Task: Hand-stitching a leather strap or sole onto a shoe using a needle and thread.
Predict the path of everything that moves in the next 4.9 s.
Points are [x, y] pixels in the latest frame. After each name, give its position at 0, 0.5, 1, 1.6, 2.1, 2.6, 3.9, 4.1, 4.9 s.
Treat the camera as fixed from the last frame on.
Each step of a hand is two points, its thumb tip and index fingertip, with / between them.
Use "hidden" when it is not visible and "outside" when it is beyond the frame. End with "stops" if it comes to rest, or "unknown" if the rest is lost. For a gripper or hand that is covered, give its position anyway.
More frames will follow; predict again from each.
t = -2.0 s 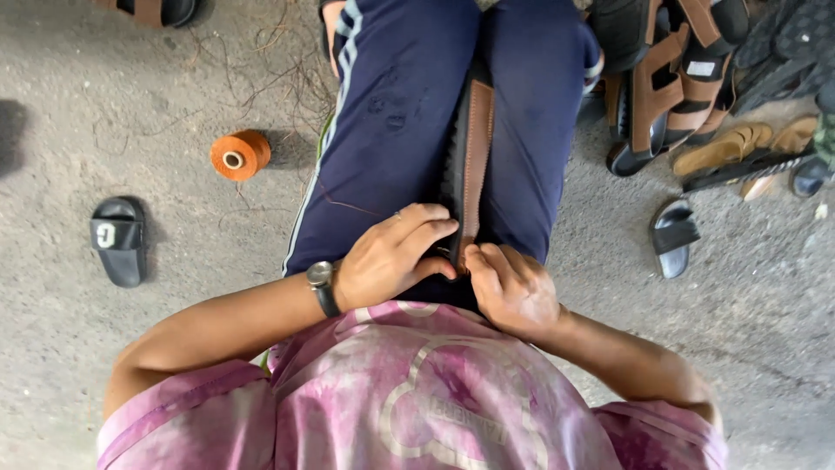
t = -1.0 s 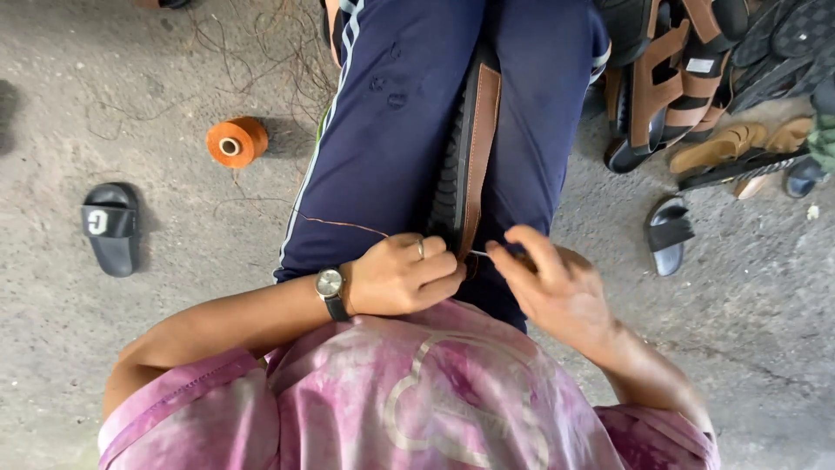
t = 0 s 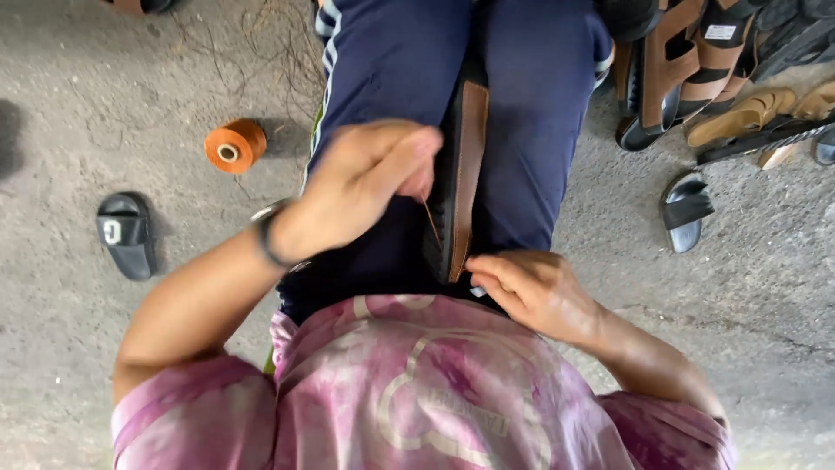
stitching awl with wooden handle: [505, 271] [490, 264] [477, 265] [491, 302] [502, 294] [513, 287] [488, 268] [491, 269] [502, 273]
strand of orange thread: [432, 225] [371, 209] [314, 265] [359, 255] [467, 282] [437, 220] [331, 262] [341, 258] [322, 251]
left hand: [434, 139]/[417, 185] [456, 277]/[451, 227] [429, 289]/[430, 295] [452, 299]/[458, 300] [442, 289]/[424, 258] [436, 124]/[443, 182] [449, 284]/[441, 258] [434, 260]/[442, 243] [458, 282]/[452, 234]
right hand: [480, 276]/[469, 263] [510, 269]/[473, 246] [472, 276]/[475, 250] [517, 298]/[483, 290] [603, 301]/[588, 269] [482, 275]/[467, 267] [495, 274]/[474, 253] [547, 276]/[509, 256] [511, 273]/[475, 253]

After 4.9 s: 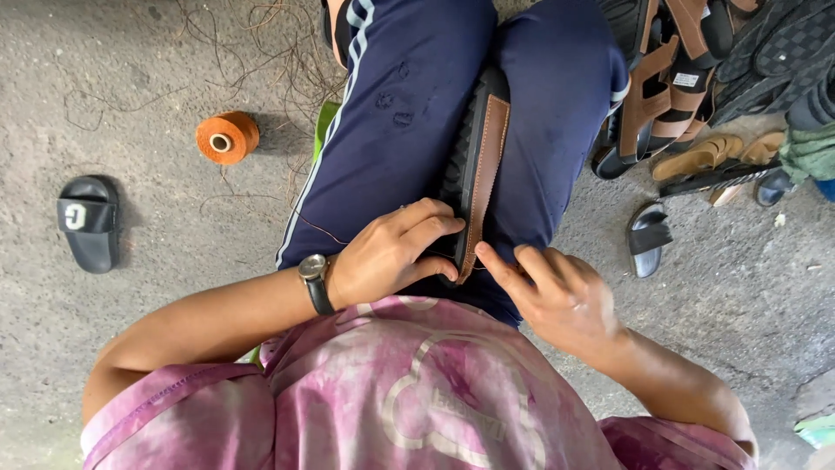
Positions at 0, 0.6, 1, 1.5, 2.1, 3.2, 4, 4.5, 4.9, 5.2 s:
black-soled sandal with brown leather trim: [479, 176] [475, 178] [476, 172] [477, 181] [479, 180] [477, 176] [475, 171] [476, 176] [481, 159] [473, 176]
stitching awl with wooden handle: [506, 268] [487, 266] [495, 270] [507, 276] [522, 283] [482, 257] [500, 260] [534, 279] [534, 283] [506, 251]
strand of orange thread: [333, 236] [322, 263] [365, 237] [475, 270] [462, 205] [346, 188] [368, 228] [480, 257] [393, 171] [446, 172]
left hand: [463, 274]/[462, 227] [436, 256]/[441, 255] [472, 279]/[490, 263] [462, 298]/[456, 264] [474, 109]/[470, 168] [452, 272]/[419, 253] [471, 279]/[464, 281] [463, 286]/[442, 237] [504, 174]/[513, 211] [432, 76]/[418, 117]
right hand: [514, 268]/[481, 247] [473, 273]/[482, 251] [544, 292]/[507, 272] [763, 254]/[747, 252] [491, 265]/[476, 262] [485, 267]/[478, 240] [511, 276]/[500, 260] [554, 292]/[543, 248] [505, 276]/[492, 272] [502, 255]/[485, 234]

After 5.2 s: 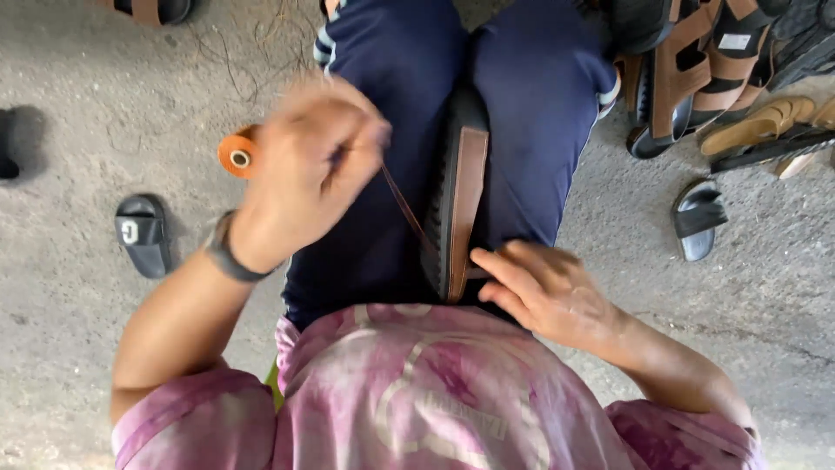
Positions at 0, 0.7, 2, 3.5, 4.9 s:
black-soled sandal with brown leather trim: [457, 196] [467, 188] [460, 201] [474, 194] [466, 195]
stitching awl with wooden handle: [493, 274] [466, 262] hidden [469, 256] [518, 291]
strand of orange thread: [407, 211] [352, 219] [470, 282] [352, 208] [475, 272]
left hand: [381, 116]/[375, 156] [453, 283]/[447, 227] [455, 313]/[442, 271] [459, 275]/[445, 221] [441, 271]/[411, 268]
right hand: [489, 279]/[471, 256] [484, 270]/[467, 254] [751, 272]/[716, 242] [484, 263]/[471, 247] [533, 282]/[519, 249]

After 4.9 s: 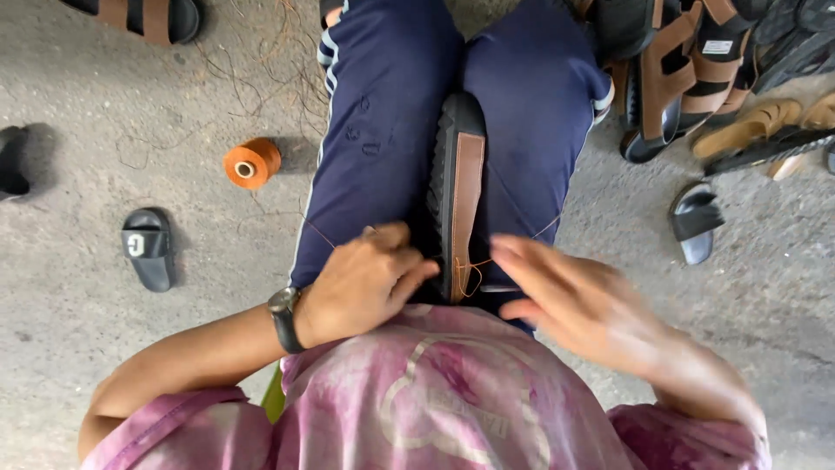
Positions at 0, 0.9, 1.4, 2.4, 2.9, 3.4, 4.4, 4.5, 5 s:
stitching awl with wooden handle: [511, 289] [500, 250] [468, 250] [468, 252] [534, 279] [524, 264] [504, 233] [502, 236] [478, 238]
strand of orange thread: [470, 272] [353, 208] [334, 220] [305, 255] [348, 241] [492, 249] [428, 225] [354, 178] [350, 186]
left hand: [436, 271]/[408, 270] [445, 264]/[440, 210] [440, 271]/[408, 257] [401, 257]/[421, 265] [456, 266]/[482, 256] [445, 290]/[427, 284] [411, 194]/[409, 145] [438, 253]/[434, 190] [453, 254]/[447, 199]
right hand: [524, 278]/[511, 249] [507, 254]/[467, 235] [475, 259]/[468, 239] [468, 263]/[467, 240] [515, 291]/[529, 255] unknown

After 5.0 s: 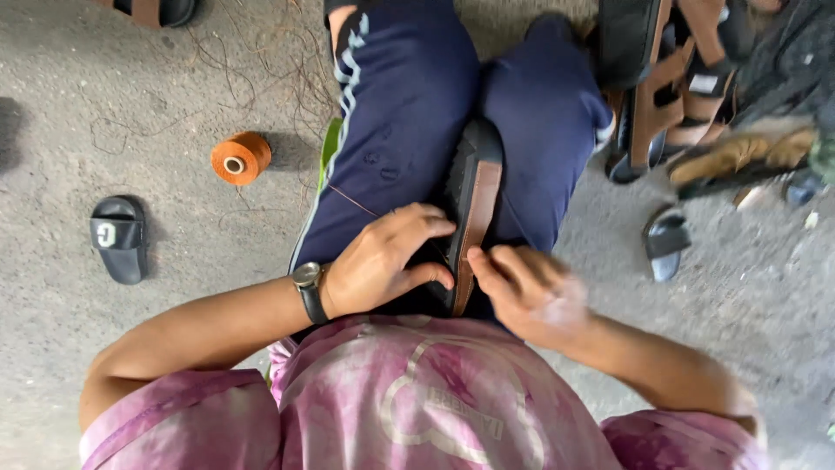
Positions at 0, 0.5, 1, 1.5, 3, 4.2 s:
stitching awl with wooden handle: [483, 264] [476, 266] [495, 273] [517, 294] [475, 254] [526, 279]
strand of orange thread: [359, 205] [320, 271] [355, 248] [475, 272] [352, 207] [477, 267]
left hand: [458, 278]/[457, 225] [440, 270]/[436, 259] [466, 295]/[460, 294] [458, 287]/[416, 268] [450, 276]/[417, 258] [457, 286]/[419, 265]
right hand: [494, 272]/[473, 256] [478, 279]/[476, 258] [508, 291]/[495, 277] [561, 328]/[535, 256] [478, 266]/[481, 247] [538, 299]/[536, 247]

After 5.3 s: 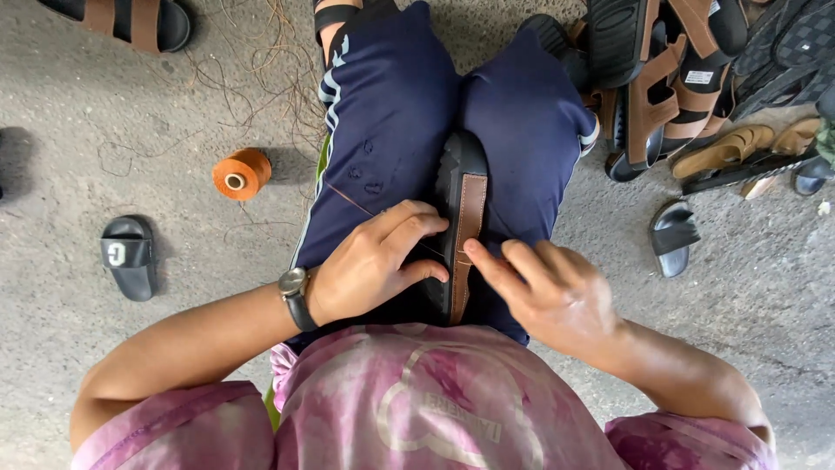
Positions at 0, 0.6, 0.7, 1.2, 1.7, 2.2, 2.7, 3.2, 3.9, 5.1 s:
black-soled sandal with brown leather trim: [461, 227] [462, 229] [463, 225] [459, 233] [457, 235] [463, 202] [460, 235] [459, 228] [462, 218] [463, 232]
stitching awl with wooden handle: [498, 261] [469, 260] [496, 263] [483, 292] [505, 280] [506, 277] [516, 288] [502, 249] [478, 258] [509, 280]
strand of orange thread: [359, 206] [323, 268] [327, 263] [349, 257] [453, 273] [363, 182] [429, 211] [357, 197] [315, 253] [468, 264]
left hand: [451, 270]/[446, 224] [436, 272]/[431, 243] [443, 272]/[438, 251] [452, 297]/[454, 295] [442, 294]/[402, 264] [482, 228]/[474, 267] [416, 112]/[402, 160] [453, 270]/[449, 211] [420, 262]/[441, 267] [462, 295]/[411, 262]
right hand: [502, 263]/[469, 243] [481, 268]/[470, 248] [499, 270]/[478, 254] [521, 294]/[509, 271] [481, 299]/[493, 236] [478, 282]/[483, 241] [488, 274]/[476, 254] [511, 253]/[469, 233] [476, 258]/[481, 234] [518, 286]/[520, 243]

